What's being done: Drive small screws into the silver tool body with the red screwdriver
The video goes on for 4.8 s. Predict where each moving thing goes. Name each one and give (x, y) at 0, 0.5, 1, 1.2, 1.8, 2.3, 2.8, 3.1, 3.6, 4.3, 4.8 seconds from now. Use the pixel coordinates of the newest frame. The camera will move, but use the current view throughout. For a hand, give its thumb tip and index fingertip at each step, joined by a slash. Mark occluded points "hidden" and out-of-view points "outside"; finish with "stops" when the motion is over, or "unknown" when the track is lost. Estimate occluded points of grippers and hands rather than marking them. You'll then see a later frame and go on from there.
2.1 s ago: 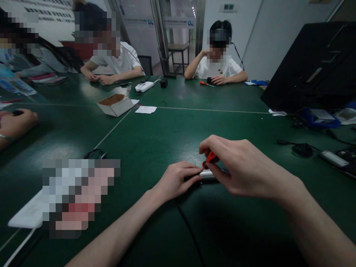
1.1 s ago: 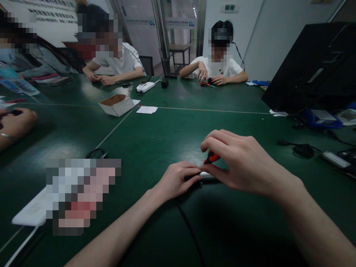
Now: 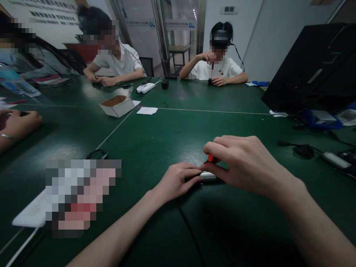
red and black screwdriver: (212, 159) (213, 159) (214, 157) (215, 155) (212, 161) (212, 166) (212, 164) (210, 164) (211, 164) (212, 165) (213, 169)
silver and black corded tool body: (209, 177) (209, 176) (210, 174) (209, 174) (209, 179) (212, 183) stops
left hand: (201, 178)/(204, 179) (202, 179)/(204, 178) (204, 181)/(205, 176) (204, 181)/(204, 176) (204, 182)/(205, 178) (207, 185)/(207, 183) stops
right hand: (206, 165)/(210, 160) (207, 164)/(209, 158) (214, 162)/(210, 158) (212, 162)/(213, 156) (206, 169)/(208, 160) (206, 173)/(211, 167) (205, 171)/(210, 165) (212, 172)/(206, 166) (210, 174)/(206, 170) (214, 172)/(211, 171) (215, 174)/(214, 175)

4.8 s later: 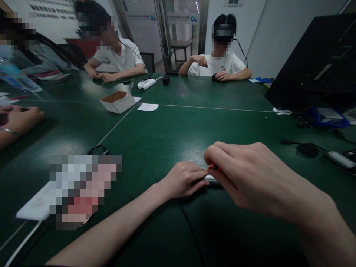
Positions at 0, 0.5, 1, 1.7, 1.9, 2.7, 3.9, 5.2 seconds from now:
left hand: (208, 182)/(205, 180) (208, 183)/(206, 180) (208, 183)/(206, 180) (210, 196)/(206, 182) (210, 195)/(207, 182) (208, 191)/(207, 181) stops
right hand: (216, 171)/(215, 172) (220, 170)/(215, 168) (217, 167)/(214, 166) (212, 173)/(217, 169) (217, 174)/(214, 168) (215, 168)/(214, 158) (217, 176)/(205, 171) (214, 171)/(211, 166)

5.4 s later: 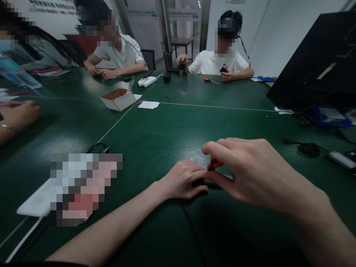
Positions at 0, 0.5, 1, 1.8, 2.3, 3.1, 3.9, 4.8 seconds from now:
red and black screwdriver: (215, 163) (212, 163) (214, 160) (220, 159) (217, 161) (219, 167) (218, 162) (222, 161)
right hand: (211, 170)/(212, 162) (211, 171)/(207, 162) (213, 165)/(207, 157) (206, 160)/(216, 157) (208, 168)/(213, 160) (210, 167)/(220, 168) (215, 168)/(214, 164) (211, 164)/(220, 162)

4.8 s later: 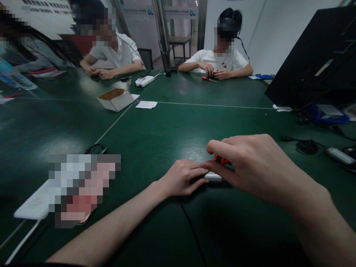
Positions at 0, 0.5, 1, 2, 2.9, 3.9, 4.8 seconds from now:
right hand: (208, 163)/(217, 161) (218, 163)/(214, 159) (214, 164)/(221, 158) (216, 169)/(211, 158) (214, 164)/(214, 156) (212, 162)/(213, 151) (208, 165)/(208, 149)

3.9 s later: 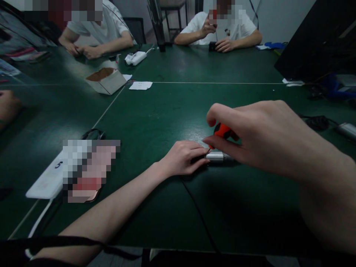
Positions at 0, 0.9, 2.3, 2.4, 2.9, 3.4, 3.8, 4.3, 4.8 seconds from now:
red and black screwdriver: (221, 132) (216, 133) (216, 134) (217, 133) (216, 135) (216, 136) (212, 122) (208, 110) (212, 105)
left hand: (208, 161)/(208, 156) (208, 160)/(206, 158) (208, 160)/(207, 157) (208, 161)/(207, 157) (207, 160)/(207, 157) (208, 160)/(207, 156) (209, 159)/(208, 153) (209, 171)/(209, 149) (210, 165)/(204, 150)
right hand: (213, 139)/(213, 127) (209, 143)/(208, 125) (214, 144)/(204, 126) (209, 142)/(209, 129) (212, 144)/(207, 129) (213, 145)/(205, 131) (204, 130)/(203, 113) (199, 117)/(199, 94) (208, 109)/(210, 86)

